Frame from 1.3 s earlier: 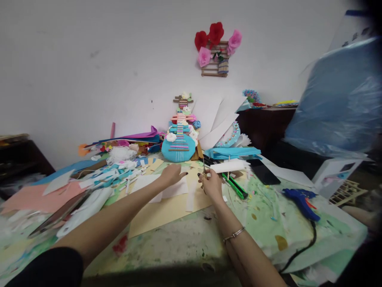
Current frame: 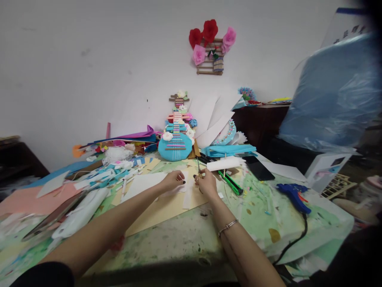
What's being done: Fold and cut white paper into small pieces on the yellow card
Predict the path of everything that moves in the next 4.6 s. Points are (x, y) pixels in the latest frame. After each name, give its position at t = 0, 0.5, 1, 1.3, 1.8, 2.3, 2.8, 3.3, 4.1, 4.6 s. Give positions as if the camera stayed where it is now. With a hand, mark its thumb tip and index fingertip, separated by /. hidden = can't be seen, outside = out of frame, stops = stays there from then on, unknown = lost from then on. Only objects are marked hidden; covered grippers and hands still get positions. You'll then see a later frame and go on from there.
gold-handled scissors: (199, 171) (202, 171) (201, 170) (207, 169) (213, 169) (212, 169) (215, 169) (217, 167) (215, 168) (200, 171)
white paper strip: (187, 197) (187, 197) (187, 197) (187, 197) (187, 201) (204, 206) (211, 214) (213, 217) (156, 172) hidden
white paper strip: hidden (186, 182) (186, 182) (192, 184) (198, 185) (209, 194) (212, 204) (214, 208) hidden hidden
left hand: (183, 182)/(183, 179) (182, 186)/(187, 179) (178, 185)/(184, 184) (183, 189)/(189, 184) (191, 193)/(198, 184) (203, 200)/(210, 202) (206, 228)/(212, 219) (209, 216)/(212, 220) (151, 174)/(157, 174) (143, 174)/(148, 167)
right hand: (196, 177)/(197, 173) (198, 174)/(200, 171) (197, 174)/(199, 171) (201, 171)/(205, 168) (208, 167)/(213, 165) (207, 166)/(212, 165) (210, 165)/(215, 165) (210, 164)/(215, 165) (210, 165)/(214, 165) (199, 176)/(201, 170)

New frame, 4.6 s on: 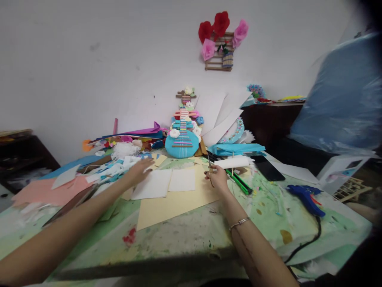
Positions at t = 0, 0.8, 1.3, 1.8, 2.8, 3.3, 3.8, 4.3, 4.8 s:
small white paper sheet: (182, 179) (186, 175) (179, 172) stops
large white paper sheet: (153, 184) (153, 184) (152, 183) (151, 183) (151, 193) (174, 189) (176, 192) stops
left hand: (152, 170)/(157, 163) (177, 172)/(180, 168) (147, 181)/(141, 178) (139, 179)/(140, 175) (154, 177)/(157, 170) (165, 181)/(166, 173) (167, 189)/(168, 186) (174, 212)/(177, 210) (172, 205)/(176, 206)
right hand: (207, 174)/(210, 168) (209, 174)/(210, 168) (216, 178)/(216, 177) (217, 177)/(216, 174) (189, 181)/(187, 166) (198, 183)/(196, 174) (203, 184)/(199, 180) (210, 195)/(198, 193) (203, 194)/(203, 193)

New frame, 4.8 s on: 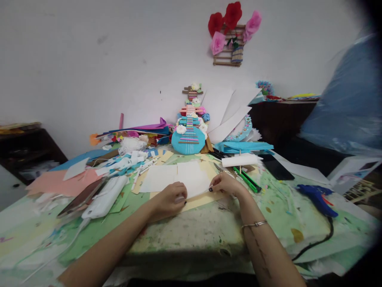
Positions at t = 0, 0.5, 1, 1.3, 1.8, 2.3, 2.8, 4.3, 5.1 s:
left hand: (181, 201)/(186, 201) (182, 193)/(181, 195) (180, 193)/(178, 194) (180, 193)/(176, 194) (176, 193)/(176, 192) (183, 198)/(191, 197) (176, 202)/(180, 204) (211, 211)/(196, 192) (224, 216)/(210, 191)

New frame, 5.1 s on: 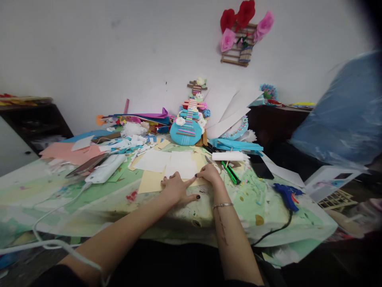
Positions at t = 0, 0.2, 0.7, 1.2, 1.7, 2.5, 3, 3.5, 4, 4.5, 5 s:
large white paper sheet: (181, 170) (181, 169) (182, 169) (181, 169) (182, 170) (182, 168) (187, 171) (189, 172) (185, 174) (180, 165) (178, 163)
left hand: (201, 196)/(195, 177) (201, 197)/(195, 177) (188, 199)/(182, 178) (168, 195)/(168, 179) (166, 194)/(167, 178) (182, 175)/(177, 177) (182, 175)/(180, 175) (191, 173)/(190, 172) (179, 159)/(178, 152) (174, 159)/(179, 156) (184, 168)/(184, 161)
right hand: (198, 176)/(200, 177) (199, 175)/(200, 177) (191, 175)/(200, 173) (195, 176)/(201, 176) (202, 178)/(204, 176) (196, 177)/(198, 175) (205, 168)/(204, 170) (190, 163)/(193, 170) (191, 159)/(192, 162) (192, 157)/(194, 162) (195, 157)/(193, 158)

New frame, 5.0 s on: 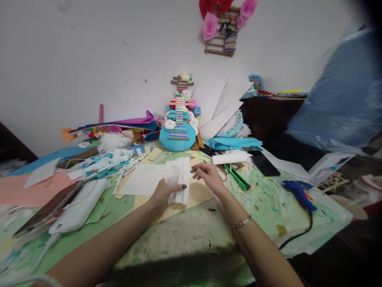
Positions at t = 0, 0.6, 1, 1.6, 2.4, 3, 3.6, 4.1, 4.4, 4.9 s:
gold-handled scissors: (219, 171) (212, 169) (216, 167) (192, 175) (184, 187) (184, 185) (182, 186) (182, 184) (183, 183) (183, 180)
large white paper sheet: (178, 181) (169, 175) (171, 171) (167, 169) (161, 162) (165, 164) (164, 166) (162, 164) (162, 163) (164, 166)
left hand: (187, 186)/(184, 175) (173, 177)/(175, 170) (172, 178)/(177, 169) (169, 175)/(173, 165) (161, 166)/(164, 157) (163, 167)/(168, 160) (171, 174)/(171, 163) (171, 173)/(170, 162) (172, 173)/(171, 165) (172, 173)/(170, 162)
right hand: (196, 168)/(193, 170) (216, 174)/(216, 169) (215, 171)/(219, 164) (193, 175)/(186, 170) (197, 180)/(176, 194) (197, 177)/(175, 191) (190, 183)/(173, 189) (192, 182)/(174, 186) (195, 178)/(173, 186) (198, 177)/(180, 183)

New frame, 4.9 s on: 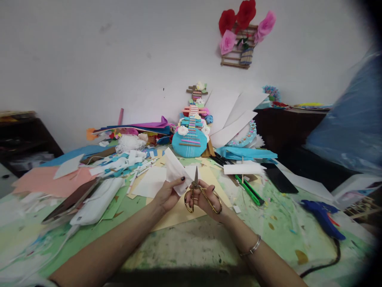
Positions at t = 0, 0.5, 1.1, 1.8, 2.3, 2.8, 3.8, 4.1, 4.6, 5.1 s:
gold-handled scissors: (197, 187) (196, 187) (197, 187) (194, 190) (196, 190) (197, 191) (197, 193) (191, 196) (188, 207) (192, 204)
large white paper sheet: (177, 171) (177, 171) (177, 170) (175, 168) (179, 170) (179, 170) (181, 171) (176, 182) (170, 196) (169, 196)
left hand: (185, 179)/(183, 167) (185, 178)/(184, 171) (186, 178)/(183, 170) (185, 177)/(182, 168) (188, 182)/(187, 170) (189, 182)/(188, 176) (184, 192)/(191, 179) (153, 170)/(165, 153) (169, 169)/(178, 166) (167, 173)/(168, 171)
right hand: (212, 186)/(193, 190) (207, 189)/(191, 189) (207, 185)/(194, 189) (202, 190)/(190, 191) (207, 183)/(193, 188) (205, 190)/(193, 187) (204, 198)/(195, 189) (195, 202)/(193, 193) (187, 222)/(188, 205) (190, 213)/(189, 201)

